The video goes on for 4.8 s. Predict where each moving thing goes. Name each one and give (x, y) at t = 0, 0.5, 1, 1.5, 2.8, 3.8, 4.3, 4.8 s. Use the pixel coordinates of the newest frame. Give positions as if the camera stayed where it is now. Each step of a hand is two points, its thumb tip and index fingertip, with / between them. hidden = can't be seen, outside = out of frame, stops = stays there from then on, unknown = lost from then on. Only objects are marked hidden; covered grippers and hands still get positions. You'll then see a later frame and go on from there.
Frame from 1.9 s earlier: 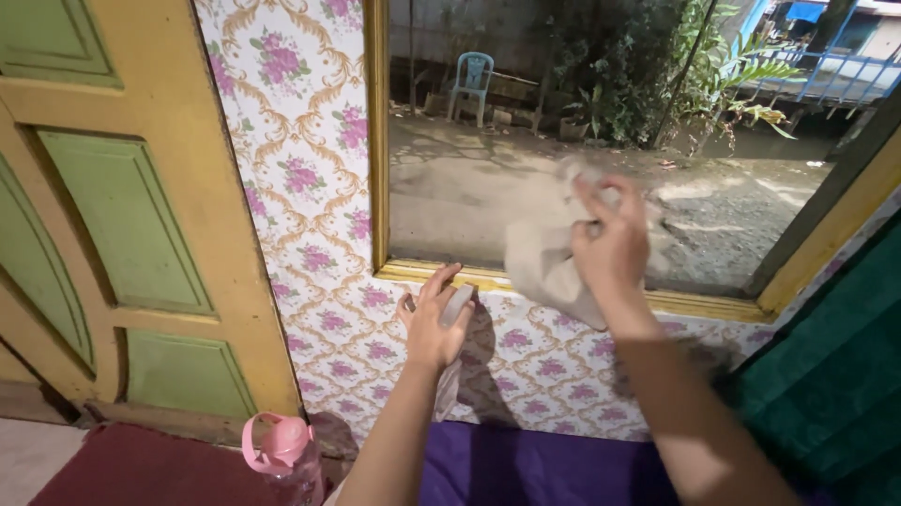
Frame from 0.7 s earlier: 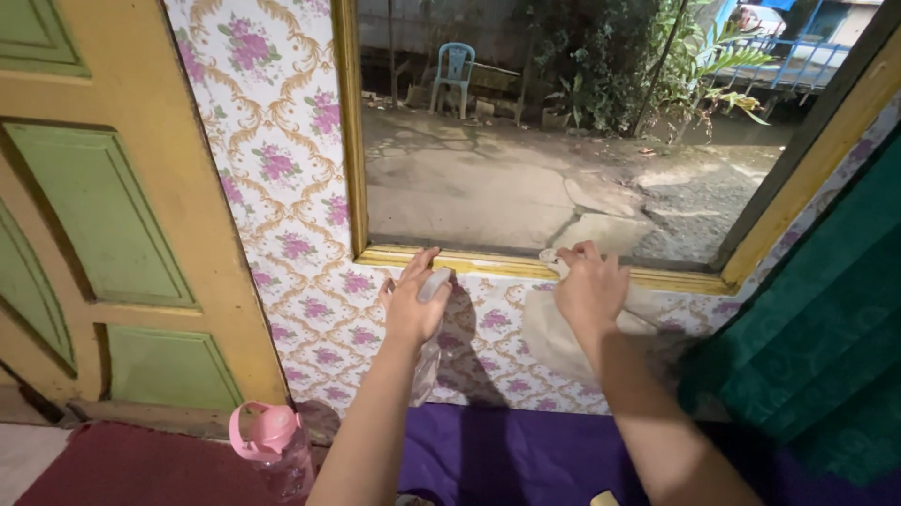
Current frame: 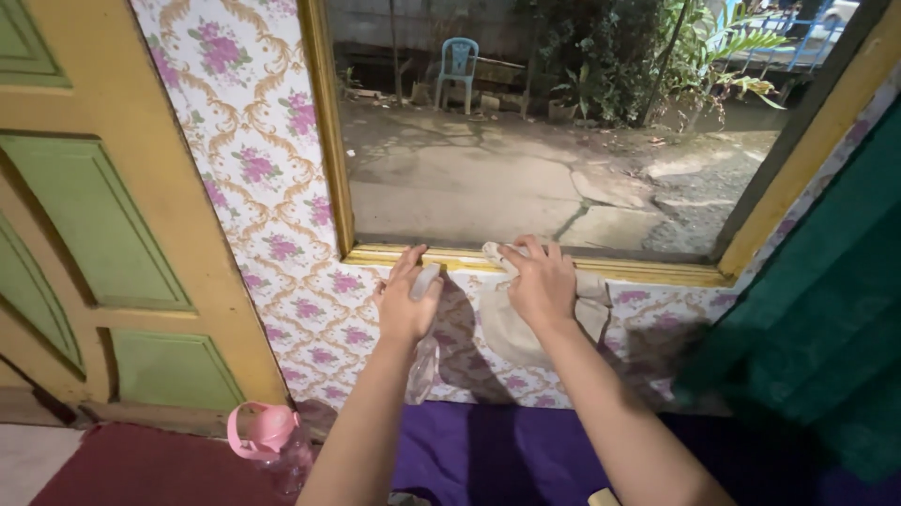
beige cleaning cloth: (528, 309) (557, 316) (516, 319) (525, 328) (515, 323) (506, 319) (523, 250) (503, 258)
clear spray bottle: (422, 337) (441, 308) (452, 316) (454, 327) (448, 325) (443, 320) (444, 319) (423, 321)
left hand: (444, 281)/(441, 273) (460, 259)/(445, 252) (476, 271)/(463, 261) (477, 271)/(462, 260) (469, 274)/(455, 260) (466, 273)/(456, 258) (466, 270)/(454, 256) (435, 273)/(427, 261)
right hand: (522, 278)/(499, 253) (561, 280)/(541, 254) (510, 284)/(486, 260) (527, 288)/(506, 263) (515, 288)/(492, 259) (494, 284)/(480, 256) (531, 207)/(531, 178) (496, 250)/(499, 191)

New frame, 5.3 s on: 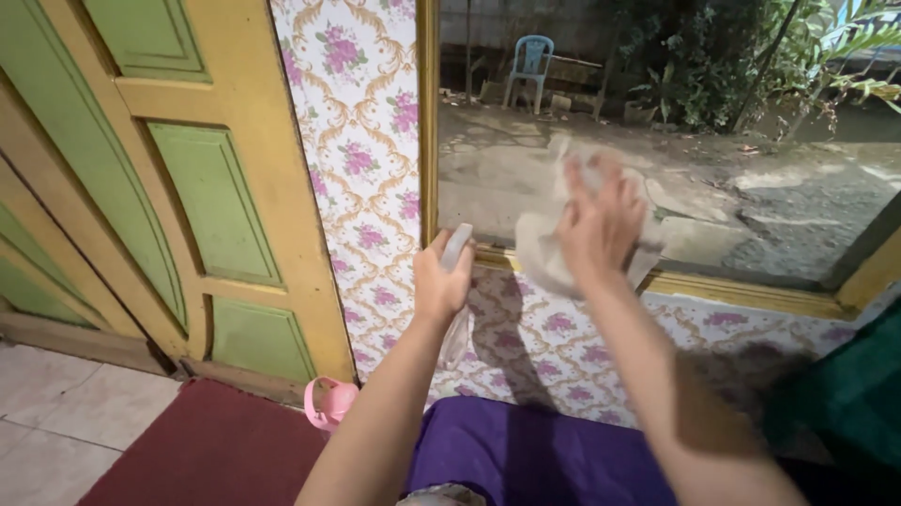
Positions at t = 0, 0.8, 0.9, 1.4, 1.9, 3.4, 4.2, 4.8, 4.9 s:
beige cleaning cloth: (570, 232) (570, 224) (570, 224) (574, 200) (529, 266) (533, 171) (495, 277) (513, 283) (513, 284)
clear spray bottle: (455, 295) (460, 270) (469, 275) (452, 297) (439, 309) (437, 316) (419, 305) (444, 315) (441, 313)
left hand: (475, 247)/(472, 246) (491, 218)/(485, 224) (502, 224)/(494, 229) (470, 259)/(459, 256) (455, 272)/(443, 253) (444, 261)/(432, 252) (433, 265)/(425, 267) (456, 263)/(450, 255) (453, 263)/(445, 254)
right hand: (569, 201)/(562, 161) (569, 199)/(565, 152) (570, 201)/(564, 154) (580, 177)/(579, 126) (504, 255)/(478, 216) (533, 142)/(489, 81) (470, 246)/(444, 224) (460, 264)/(447, 244) (458, 263)/(446, 245)

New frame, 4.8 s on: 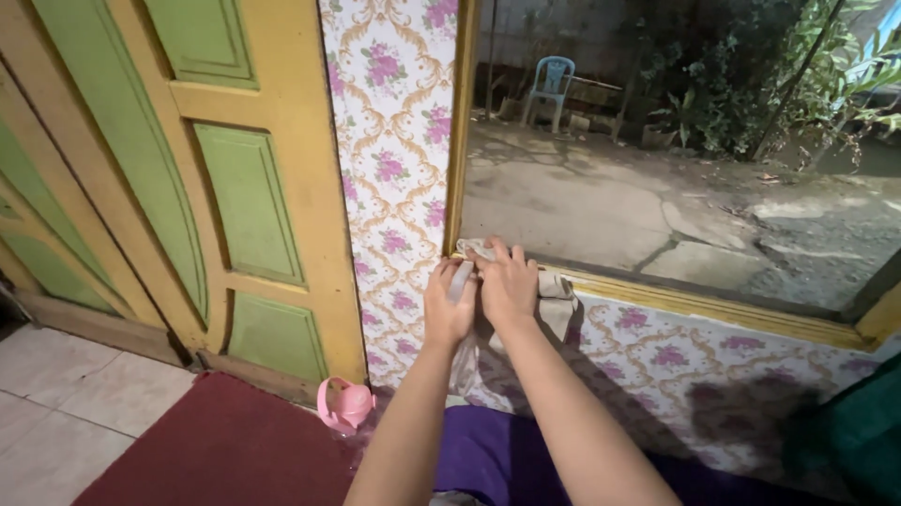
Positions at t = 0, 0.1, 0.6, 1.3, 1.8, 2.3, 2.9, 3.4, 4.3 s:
beige cleaning cloth: (532, 298) (532, 299) (527, 299) (535, 314) (575, 325) (523, 302) (573, 325) (612, 272) (561, 285)
right hand: (480, 276)/(467, 255) (478, 275)/(467, 256) (487, 278)/(464, 257) (519, 274)/(501, 258) (572, 274)/(565, 267) (503, 274)/(481, 254) (572, 290)/(547, 271) (634, 237)/(632, 193) (567, 250)/(562, 211)

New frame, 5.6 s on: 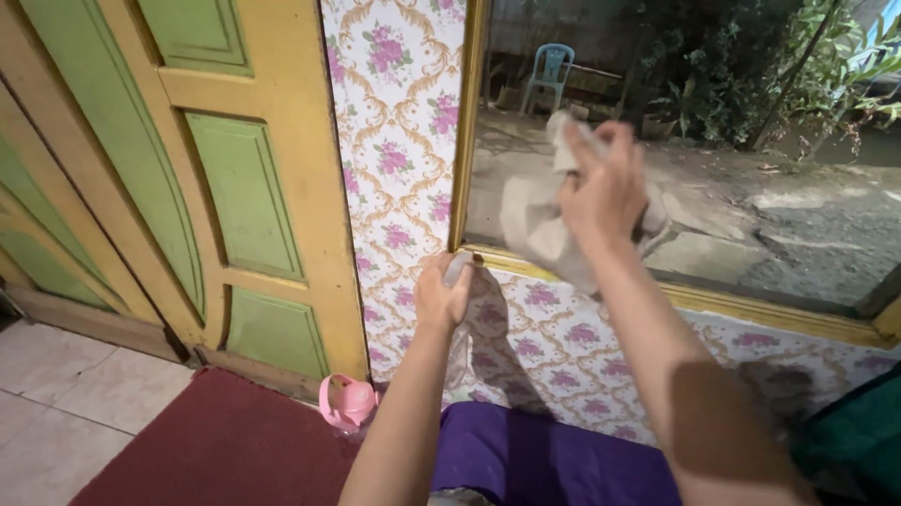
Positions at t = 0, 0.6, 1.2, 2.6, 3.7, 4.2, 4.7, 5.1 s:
beige cleaning cloth: (563, 218) (542, 287) (525, 247) (588, 315) (591, 322) (640, 339) (577, 332) (611, 342)
clear spray bottle: (456, 318) (459, 319) (456, 321) (455, 321) (518, 340) (510, 336) stops
left hand: (474, 268)/(466, 264) (471, 268)/(463, 262) (473, 265)/(465, 263) (474, 262)/(466, 266) (540, 284)/(530, 279) (534, 280)/(520, 258) stops
right hand: (569, 183)/(558, 140) (525, 247)/(498, 226) (512, 221)/(485, 191) (584, 275)/(555, 268) (566, 294)/(543, 267) (637, 300)/(618, 283) (563, 298)/(543, 268) (618, 303)/(593, 278)

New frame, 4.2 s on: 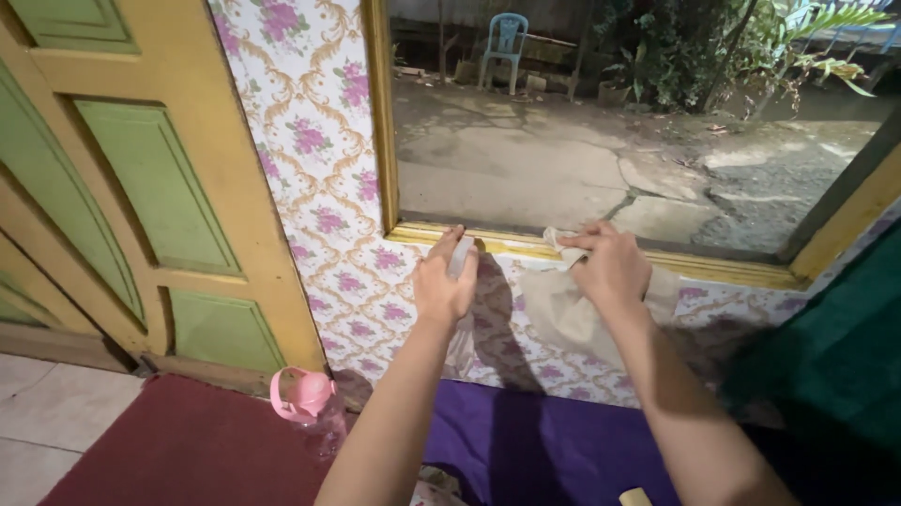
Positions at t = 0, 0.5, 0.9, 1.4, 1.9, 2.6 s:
beige cleaning cloth: (584, 298) (524, 297) (557, 304) (537, 306) (497, 299) (529, 294)
clear spray bottle: (459, 306) (456, 310) (454, 307) (434, 309) (421, 312) (422, 315)
left hand: (477, 249)/(464, 229) (475, 250)/(465, 230) (473, 250)/(463, 233) (451, 253)/(443, 232) (430, 260)/(422, 240) (433, 254)/(419, 241)
right hand: (580, 261)/(561, 246) (509, 264)/(488, 237) (562, 265)/(537, 243) (536, 264)/(516, 241) (478, 264)/(469, 248) (526, 253)/(504, 232)

